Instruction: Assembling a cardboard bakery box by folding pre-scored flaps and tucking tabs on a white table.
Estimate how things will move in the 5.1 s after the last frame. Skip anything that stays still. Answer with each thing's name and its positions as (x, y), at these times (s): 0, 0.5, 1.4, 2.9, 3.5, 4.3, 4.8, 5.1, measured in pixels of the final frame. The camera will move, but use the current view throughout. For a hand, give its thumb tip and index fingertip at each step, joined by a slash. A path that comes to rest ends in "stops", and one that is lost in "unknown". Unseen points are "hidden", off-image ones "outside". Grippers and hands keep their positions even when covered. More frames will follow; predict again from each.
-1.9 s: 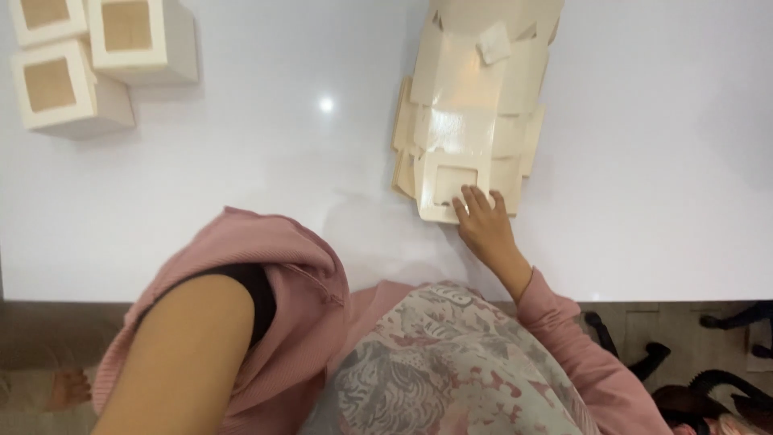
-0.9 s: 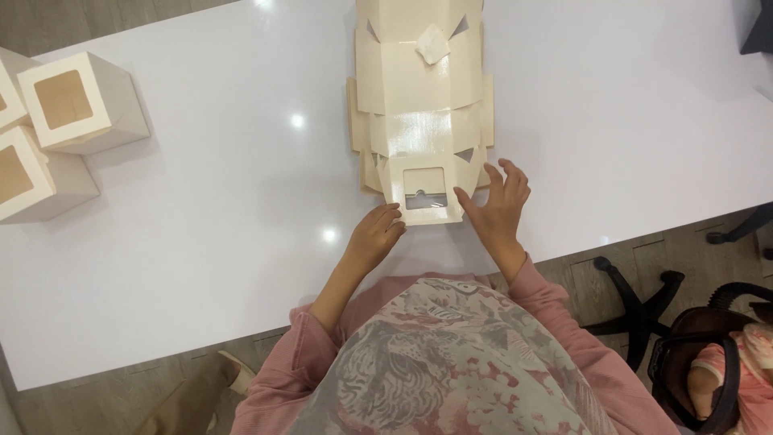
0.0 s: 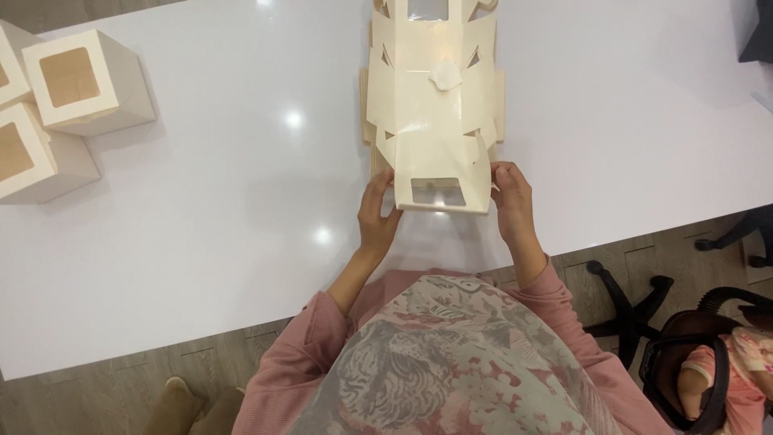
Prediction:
cream cardboard box blank with window: (432, 118) (439, 91) (435, 94) (446, 77) (435, 90) (420, 138) (428, 143) (424, 144)
left hand: (409, 199)/(393, 172) (420, 121)/(396, 88) (413, 152)/(393, 108) (424, 123)/(411, 127) (420, 139)/(410, 130) (397, 212)/(386, 194) (378, 223)/(397, 206) (376, 217)/(399, 202)
right hand: (497, 169)/(484, 171) (477, 127)/(486, 107) (454, 147)/(478, 124) (494, 82)/(528, 66) (464, 130)/(491, 94) (437, 216)/(445, 193) (420, 245)/(423, 204) (415, 247)/(417, 202)

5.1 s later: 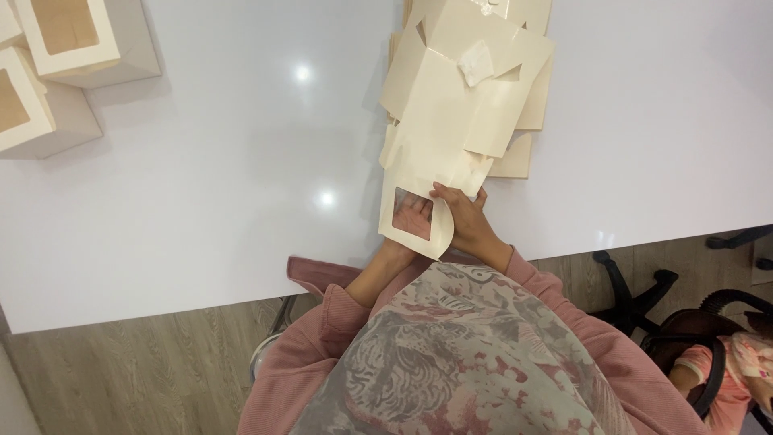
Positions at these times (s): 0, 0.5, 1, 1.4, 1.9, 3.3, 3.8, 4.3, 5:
cream cardboard box blank with window: (449, 121) (455, 109) (460, 106) (467, 84) (466, 86) (456, 111) (464, 151) (455, 158) (453, 155)
small folded white tissue: (476, 63) (476, 63) (476, 63) (476, 63) (476, 63) (476, 63) (476, 63) (476, 95) (583, 90)
left hand: (389, 194)/(414, 180) (406, 185)/(414, 171) (415, 200)/(405, 156) (433, 148)/(410, 94) (426, 144)/(421, 110) (418, 173)/(407, 163) (409, 184)/(392, 156) (387, 130)/(374, 116) (408, 75)/(403, 72)
right hand: (429, 231)/(436, 186) (444, 216)/(484, 144) (461, 212)/(456, 205) (476, 150)/(462, 127) (474, 143)/(466, 115) (462, 169)/(465, 154) (463, 267)/(453, 237) (478, 112)/(482, 102) (554, 74)/(577, 54)

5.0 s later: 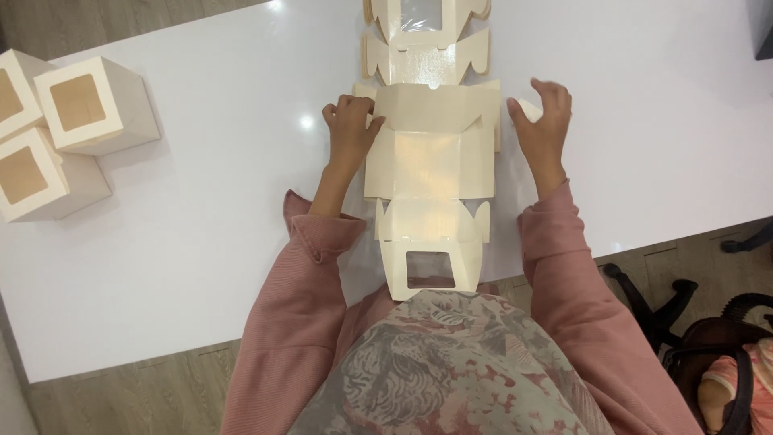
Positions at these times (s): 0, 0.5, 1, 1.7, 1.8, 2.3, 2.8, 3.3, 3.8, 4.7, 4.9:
cream cardboard box blank with window: (429, 181) (427, 186) (429, 187) (423, 189) (424, 190) (428, 191) (430, 190) (424, 195) (425, 190) (423, 219) (429, 228)
left hand: (378, 115)/(373, 113) (369, 145)/(374, 115) (391, 162)/(376, 131) (380, 134)/(369, 115) (375, 139)/(372, 118) (374, 154)/(372, 128) (373, 148)/(376, 123) (364, 162)/(370, 126) (370, 146)/(375, 124) (401, 204)/(398, 164) (404, 223)/(405, 190)
right hand: (509, 99)/(527, 79) (464, 106)/(471, 86) (478, 153)/(477, 132) (473, 150)/(484, 117) (474, 145)/(481, 119) (452, 168)/(438, 148) (466, 128)/(485, 111) (475, 153)/(472, 141) (473, 165)/(466, 150) (438, 172)/(443, 171) (439, 194)/(446, 197)

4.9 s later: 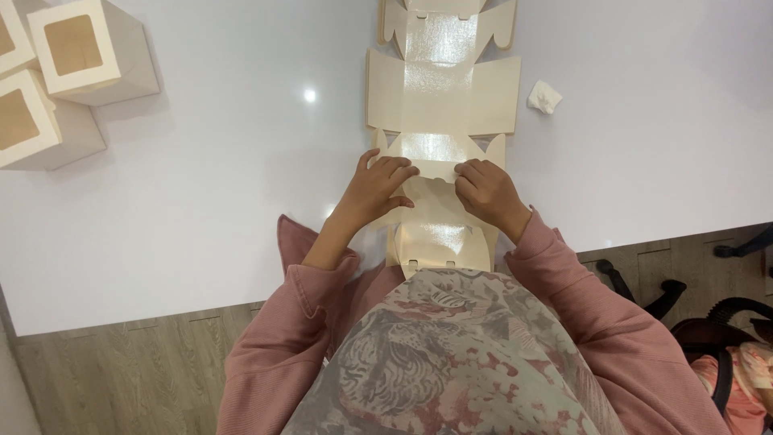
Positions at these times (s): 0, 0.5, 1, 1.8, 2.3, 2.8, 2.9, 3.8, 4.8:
left hand: (412, 205)/(416, 171) (412, 207)/(418, 173) (415, 201)/(419, 168) (434, 179)/(420, 163) (434, 185)/(426, 188) (428, 183)/(423, 187) (427, 183)/(424, 185) (426, 187)/(429, 163) (387, 177)/(371, 164)
right hand: (451, 178)/(457, 181) (459, 183)/(452, 173) (460, 175)/(444, 165) (454, 172)/(443, 166) (444, 184)/(441, 183) (450, 186)/(448, 186) (448, 186)/(448, 184) (464, 228)/(448, 170) (578, 155)/(578, 165)

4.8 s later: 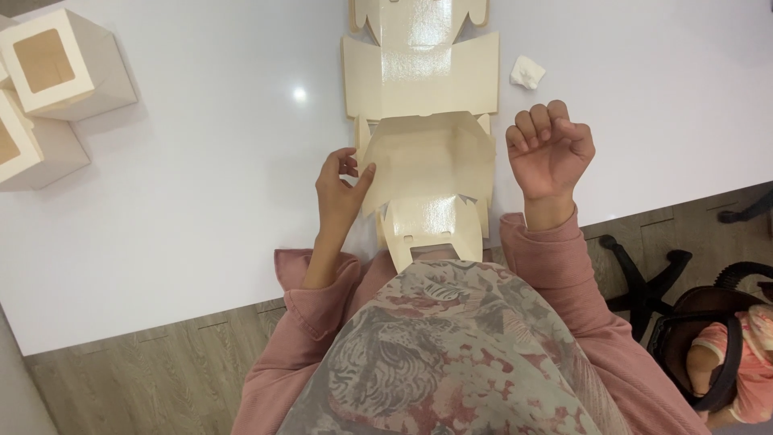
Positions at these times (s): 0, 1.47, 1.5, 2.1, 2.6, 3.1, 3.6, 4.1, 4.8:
cream cardboard box blank with window: (428, 181) (431, 158) (432, 159) (428, 163) (424, 174) (425, 170) (432, 161) (431, 163) (426, 156)
left hand: (371, 164)/(353, 151) (371, 122)/(377, 142) (373, 123)/(378, 141) (380, 118)/(376, 134) (375, 153)/(372, 144) (385, 175)/(380, 151) (404, 163)/(401, 151) (399, 159)/(394, 152) (389, 149)/(384, 145)
right hand: (561, 123)/(562, 134) (482, 105)/(482, 115) (481, 105)/(481, 116) (471, 105)/(471, 121) (463, 139)/(461, 128) (462, 145)/(454, 132) (468, 129)/(455, 120) (455, 128)/(449, 119) (447, 127)/(445, 119)

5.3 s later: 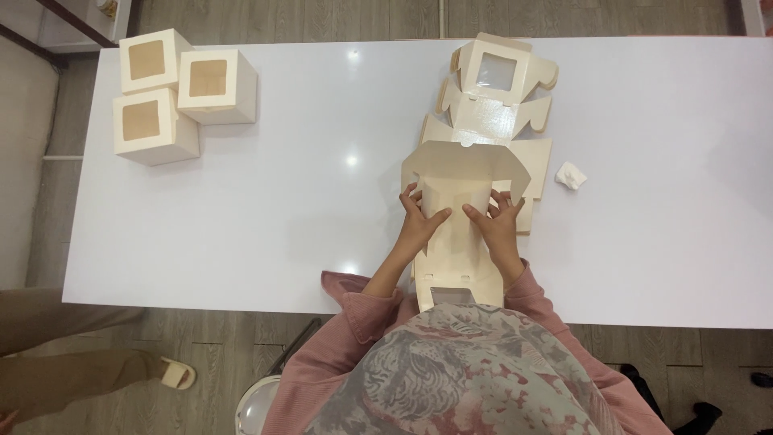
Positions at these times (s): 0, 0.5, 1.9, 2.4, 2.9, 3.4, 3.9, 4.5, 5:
cream cardboard box blank with window: (459, 220) (461, 219) (473, 224) (463, 225) (458, 241) (458, 240) (455, 242) stops
left hand: (451, 211)/(412, 182) (442, 190)/(431, 205) (455, 211)/(438, 201) (496, 237)/(484, 213) (476, 234)/(476, 230) (477, 233)/(478, 230) (474, 238)/(477, 231) (487, 215)/(479, 224) (475, 225)/(477, 225)
right hand: (460, 207)/(503, 190) (487, 200)/(492, 211) (542, 190)/(542, 190) (520, 196)/(516, 179) (494, 227)/(502, 214) (492, 229)/(498, 218) (490, 232)/(491, 233) (479, 235)/(484, 231) (494, 234)/(496, 239)

